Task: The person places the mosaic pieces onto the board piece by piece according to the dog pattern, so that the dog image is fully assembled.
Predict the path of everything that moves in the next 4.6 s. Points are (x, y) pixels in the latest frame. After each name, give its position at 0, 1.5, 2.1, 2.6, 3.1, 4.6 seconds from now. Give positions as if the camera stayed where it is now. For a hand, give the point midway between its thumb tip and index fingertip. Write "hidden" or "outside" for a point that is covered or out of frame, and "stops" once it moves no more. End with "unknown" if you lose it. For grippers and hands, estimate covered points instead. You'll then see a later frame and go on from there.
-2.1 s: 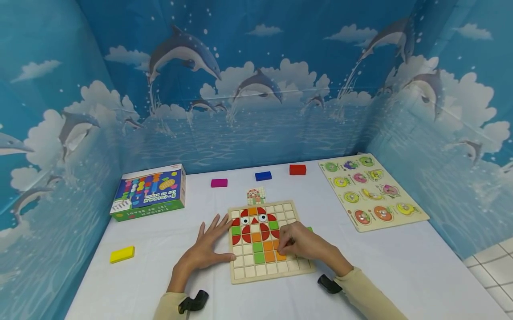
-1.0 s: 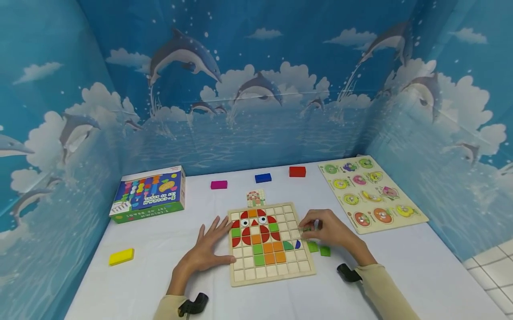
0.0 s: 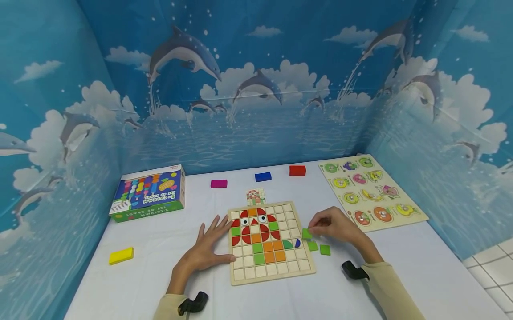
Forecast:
green square tile: (307, 234) (290, 254) stops
green square tile: (313, 245) (313, 245) (313, 245) (312, 245) (313, 245) (276, 258)
right hand: (316, 231) (299, 251) (318, 243) (320, 246) (321, 245) (283, 256)

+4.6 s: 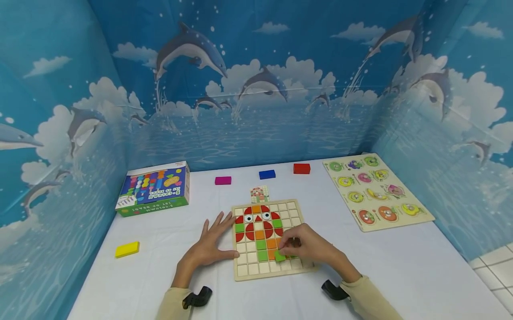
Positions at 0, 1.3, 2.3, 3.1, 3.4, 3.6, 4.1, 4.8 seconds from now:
green square tile: (280, 255) (266, 266) stops
green square tile: (329, 248) (329, 248) (329, 248) (329, 248) (329, 247) (329, 247) (320, 250) (297, 261)
right hand: (287, 253) (270, 265) (281, 260) (333, 249) (334, 248) (335, 249) (328, 247) (305, 259)

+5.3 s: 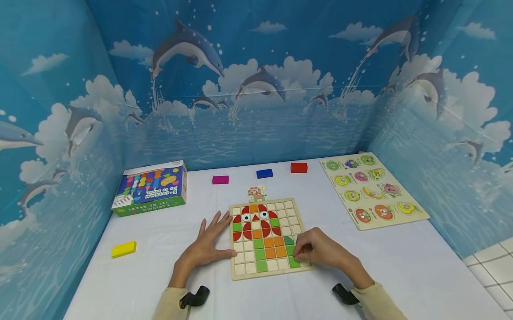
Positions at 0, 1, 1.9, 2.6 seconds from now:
right hand: (302, 260) (284, 229) (283, 228) (280, 222)

